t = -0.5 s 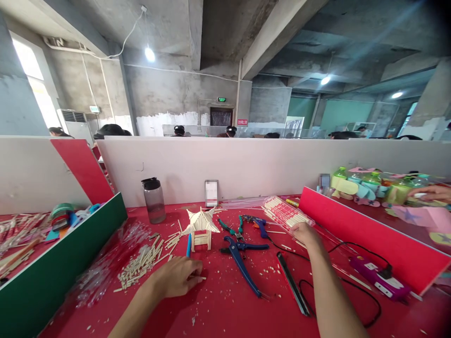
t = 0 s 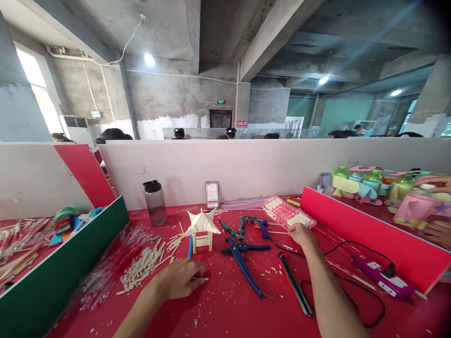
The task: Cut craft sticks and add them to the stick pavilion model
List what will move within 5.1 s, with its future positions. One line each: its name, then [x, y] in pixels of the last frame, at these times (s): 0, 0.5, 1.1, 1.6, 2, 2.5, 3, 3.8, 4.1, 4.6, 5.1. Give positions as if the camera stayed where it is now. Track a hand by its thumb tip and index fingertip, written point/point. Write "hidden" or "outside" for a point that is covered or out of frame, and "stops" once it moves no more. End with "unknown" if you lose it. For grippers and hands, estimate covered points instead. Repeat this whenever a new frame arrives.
clear and red chopstick wrapper: hidden hidden [285, 214] [207, 276] [205, 284] [211, 290] [206, 298] [205, 269] [207, 285] [227, 292] [233, 267]
wooden chopstick: hidden hidden [283, 205] [205, 261] [203, 266] [215, 269] [202, 264] [171, 242] [180, 251] [223, 230] [248, 219]
wooden chopstick: hidden hidden [282, 205] [203, 261] [202, 267] [213, 269] [200, 265] [170, 243] [178, 251] [221, 231] [245, 219]
left hand: [202, 277]/[198, 281] [204, 277]/[199, 281] [204, 275]/[200, 273] [205, 249]/[208, 244] [210, 257]/[206, 268] [223, 290]/[216, 292] [199, 253]/[200, 256] [147, 224]/[154, 230] [163, 224]/[168, 231] [205, 257]/[209, 237] [222, 262]/[217, 236]
right hand: [291, 232]/[289, 230] [292, 233]/[292, 234] [285, 215]/[283, 215] [210, 289]/[214, 289] [211, 276]/[208, 272] [201, 263]/[204, 274] [196, 276]/[202, 294] [200, 279]/[215, 290] [212, 254]/[205, 277] [223, 230]/[207, 236] [249, 218]/[235, 211]

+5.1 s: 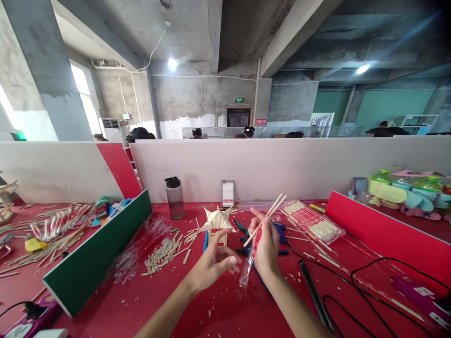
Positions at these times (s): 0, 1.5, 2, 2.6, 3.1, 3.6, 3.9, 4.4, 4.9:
clear and red chopstick wrapper: [248, 266] [160, 230] [165, 228] hidden hidden hidden hidden hidden hidden
wooden chopstick: [265, 220] [243, 225] [228, 243] [220, 263] [244, 229] [237, 238] [238, 240] [238, 231] [233, 227]
wooden chopstick: [263, 219] [242, 227] [230, 245] [217, 261] [212, 263] [206, 280] stops
short wooden stick piece: [215, 271] [215, 271] [215, 271] [215, 271] [215, 271] [215, 271] [219, 269] [226, 250] [229, 253]
left hand: [238, 259]/[233, 233] [152, 238]/[163, 227] [158, 228]/[167, 223] [215, 238]/[217, 235] [215, 265]/[217, 269] [217, 270]/[218, 268] [218, 266]/[222, 269] [234, 253]/[231, 253] [235, 255]/[232, 251]
right hand: [267, 218]/[251, 210] [238, 232]/[228, 219] [223, 249]/[210, 249] [212, 275]/[199, 284] [242, 234]/[235, 212] [235, 245]/[230, 245] [237, 240]/[238, 243] [236, 234]/[237, 232] [230, 235]/[230, 231]

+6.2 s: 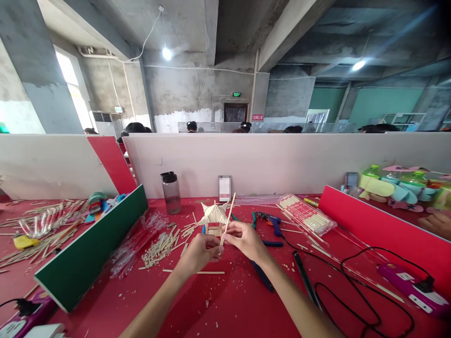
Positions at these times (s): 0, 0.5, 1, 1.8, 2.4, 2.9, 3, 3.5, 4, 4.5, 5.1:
blue-handled cutters: [258, 269] [258, 269] [258, 269] [258, 269] [258, 269] [258, 269] [258, 269] [258, 269] [258, 269] [250, 246] [232, 247]
wooden chopstick: [228, 221] [235, 215] [239, 237] [233, 226] [231, 222] [231, 222] [231, 222] [230, 222] [226, 219] [222, 220] [212, 223]
short wooden stick piece: [221, 244] [222, 239] [220, 235] [222, 249] [222, 243] [222, 243] [222, 243] [221, 242] [217, 241] [217, 238] [209, 240]
left hand: [228, 248]/[222, 253] [227, 244]/[224, 249] [225, 240]/[224, 244] [231, 249]/[226, 255] [228, 248]/[224, 251] [227, 248]/[224, 251] [227, 247]/[224, 250] [226, 248]/[222, 252] [224, 245]/[217, 250] [223, 242]/[218, 247] [214, 240]/[212, 245]
right hand: [222, 236]/[223, 232] [233, 226]/[240, 203] [240, 230]/[236, 235] [228, 232]/[225, 230] [222, 241]/[222, 240] [220, 241]/[221, 241] [220, 240]/[221, 241] [219, 241]/[220, 241] [243, 236]/[248, 236] [252, 258]/[255, 239] [240, 247]/[235, 245]

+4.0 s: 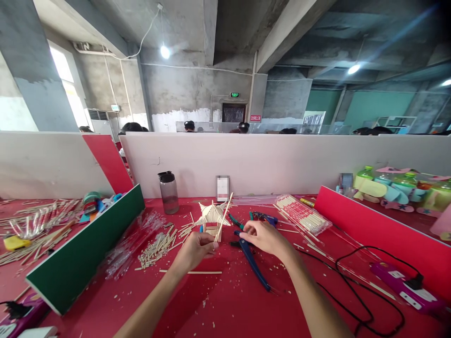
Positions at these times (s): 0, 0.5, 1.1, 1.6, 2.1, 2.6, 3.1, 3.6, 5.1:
blue-handled cutters: [247, 251] [247, 246] [234, 244] [227, 246] [224, 247] [223, 247] [223, 247] [222, 246] [235, 263]
wooden chopstick: [223, 219] [219, 220] [210, 223] [214, 223] [214, 224] [213, 224] [213, 225] [216, 224] [232, 245]
short wooden stick piece: [215, 241] [214, 239] [206, 241] [205, 242] [203, 244] [203, 245] [203, 245] [203, 243] [205, 257]
left hand: [221, 245]/[215, 250] [221, 242]/[215, 247] [212, 240]/[209, 245] [212, 244]/[207, 250] [211, 247]/[205, 253] [210, 247]/[205, 252] [209, 247]/[204, 252] [206, 247]/[203, 254] [202, 261]/[202, 262]
right hand: [240, 236]/[245, 236] [250, 258]/[252, 239] [237, 247]/[232, 245] [228, 248]/[228, 250] [223, 249]/[225, 254] [223, 247]/[226, 254] [222, 248]/[226, 255] [225, 248]/[226, 255] [243, 267]/[246, 283]

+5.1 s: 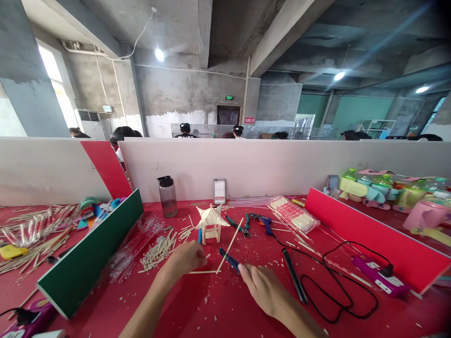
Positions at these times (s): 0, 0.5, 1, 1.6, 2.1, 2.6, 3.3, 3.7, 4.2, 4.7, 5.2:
blue-handled cutters: [233, 262] [223, 264] [222, 258] [235, 252] [236, 249] [241, 250] stops
stick pavilion model: [211, 223] [211, 223] [211, 223] [211, 223] [211, 223] [211, 221] [211, 218] [210, 216] [210, 214] stops
wooden chopstick: [230, 245] [219, 247] [217, 247] [228, 240] [225, 244] stops
short wooden stick piece: [206, 257] hidden hidden [195, 263] stops
left hand: [203, 261]/[202, 263] [221, 268]/[224, 251] [221, 261]/[224, 248] [206, 257]/[215, 255] [196, 259]/[207, 257] [204, 256]/[212, 255] [213, 255]/[215, 244] [217, 244]/[216, 240] [216, 237]/[217, 238] [199, 246]/[204, 250] [189, 262]/[195, 263]
right hand: [241, 265]/[244, 279] [233, 267]/[239, 279] [230, 258]/[238, 272] [236, 257]/[243, 245] [231, 244]/[231, 243] [212, 238]/[210, 221] [213, 234]/[210, 215] [211, 229]/[209, 212] unknown

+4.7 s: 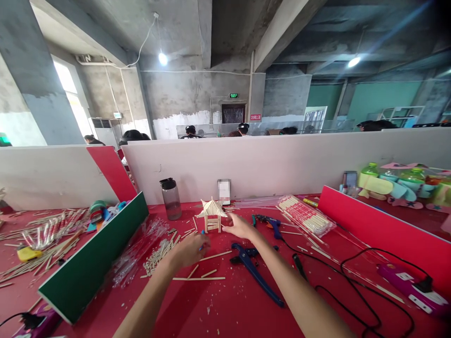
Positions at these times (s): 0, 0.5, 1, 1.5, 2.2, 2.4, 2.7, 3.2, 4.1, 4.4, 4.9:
wooden chopstick: [216, 255] [216, 255] [216, 255] [216, 255] [216, 255] [216, 255] [216, 255] [216, 255] [216, 255] [216, 255] [194, 246]
short wooden stick piece: [193, 271] [197, 271] [205, 241] [213, 245] [214, 248] [215, 245] [214, 249] [219, 244] [211, 255] [210, 257] [208, 264]
short wooden stick piece: [209, 274] [207, 276] [215, 245] [215, 244] [216, 246] [217, 244] [216, 247] [221, 243] [214, 254] [213, 256] [212, 270]
light blue craft knife: [203, 234] [203, 234] [203, 234] [203, 234] [203, 234] [203, 234] [203, 234] [203, 234] [193, 243] [200, 235] [200, 235]
left hand: [201, 250]/[207, 255] [191, 268]/[198, 269] [209, 238]/[210, 231] [218, 244]/[217, 235] [218, 254]/[222, 233] [217, 255]/[221, 231] [218, 256]/[221, 234] [199, 244]/[203, 238] [179, 250]/[183, 249] [195, 253]/[201, 254] [194, 249]/[197, 251]
right hand: [222, 230]/[220, 220] [213, 271]/[211, 275] [215, 243]/[212, 244] [213, 241]/[213, 245] [215, 242]/[214, 243] [215, 242]/[215, 243] [214, 244]/[214, 245] [218, 241]/[218, 239] [214, 257]/[209, 254] [214, 260]/[209, 258] [211, 267]/[207, 261]

